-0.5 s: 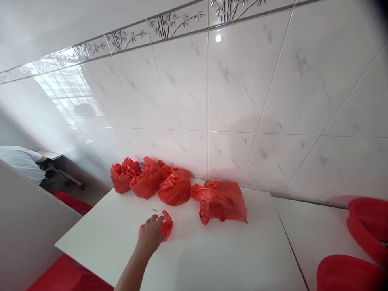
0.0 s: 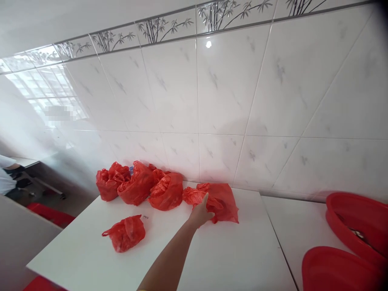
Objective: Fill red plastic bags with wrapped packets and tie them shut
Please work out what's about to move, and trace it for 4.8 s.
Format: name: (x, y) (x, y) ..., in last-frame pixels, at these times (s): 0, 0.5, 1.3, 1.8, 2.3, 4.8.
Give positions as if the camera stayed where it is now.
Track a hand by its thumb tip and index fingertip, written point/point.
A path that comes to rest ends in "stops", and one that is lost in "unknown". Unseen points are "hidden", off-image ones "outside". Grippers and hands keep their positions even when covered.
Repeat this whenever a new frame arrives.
red plastic bag: (195, 196) (204, 221) (220, 256) (222, 267) (216, 272) (222, 283)
left hand: (213, 216)/(207, 197) (206, 241)/(209, 239) (188, 261)/(188, 257) (209, 271)/(212, 279) (203, 251)/(197, 263) (208, 279)/(207, 271)

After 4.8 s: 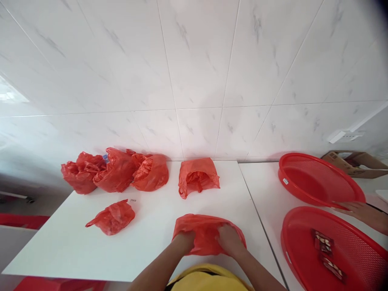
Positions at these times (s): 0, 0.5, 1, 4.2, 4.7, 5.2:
red plastic bag: (207, 234) (212, 238) (211, 236) (218, 219) stops
bunch of red wrapped packets: (326, 253) (326, 253) (326, 253) (309, 231) (309, 231) (262, 215)
left hand: (196, 234)/(195, 229) (202, 249)/(203, 241) (193, 219)/(197, 213) (194, 215)/(191, 224) stops
right hand: (219, 236)/(215, 233) (219, 230)/(222, 235) (215, 240)/(212, 238) (300, 231)/(299, 224) (298, 229)/(303, 232) (253, 210)/(251, 206)

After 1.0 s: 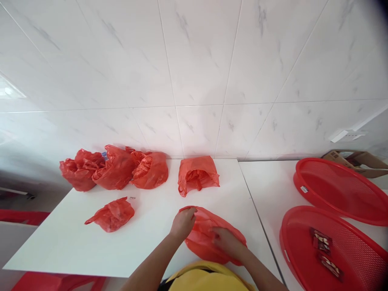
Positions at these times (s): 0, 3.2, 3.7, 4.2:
red plastic bag: (210, 235) (218, 218) stops
bunch of red wrapped packets: (324, 251) (308, 231) (309, 231) (262, 216)
left hand: (192, 218)/(196, 211) (193, 215)/(190, 222) stops
right hand: (214, 239)/(211, 236) (299, 230)/(298, 223) (297, 228)/(302, 232) (253, 210)/(251, 205)

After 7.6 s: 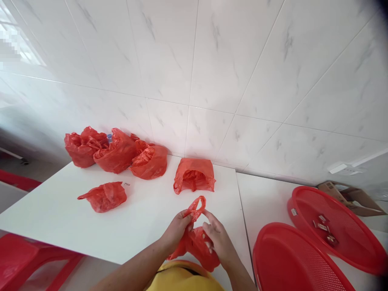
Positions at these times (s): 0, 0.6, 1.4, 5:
red plastic bag: (197, 241) (202, 247) (203, 247) (126, 205)
red bag holding spare bags: (195, 175) (195, 175) (195, 175) (198, 185)
left hand: (195, 216)/(193, 223) (197, 234)/(204, 234) (195, 234)/(199, 234) (198, 237)/(202, 239)
right hand: (205, 220)/(200, 213) (208, 213)/(203, 231) (205, 229)/(202, 226) (202, 187)/(198, 191)

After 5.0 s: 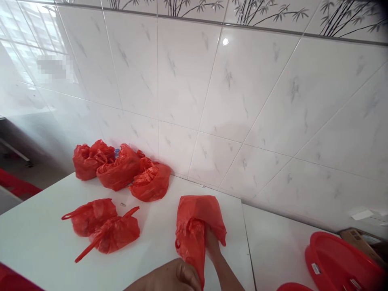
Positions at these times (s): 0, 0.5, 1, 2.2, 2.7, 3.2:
red plastic bag: (193, 249) (188, 237) (205, 272) outside outside outside
left hand: outside (182, 287)/(188, 265) (178, 262)/(176, 266) (196, 285)/(200, 281) outside outside/(182, 262)
right hand: (205, 220)/(199, 224) (207, 235)/(204, 223) (226, 257)/(223, 264) unknown

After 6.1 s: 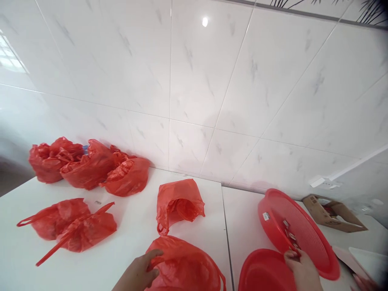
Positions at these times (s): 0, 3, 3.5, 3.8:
red plastic bag: (184, 267) (171, 248) stops
left hand: (153, 274)/(162, 255) (158, 244)/(154, 232) stops

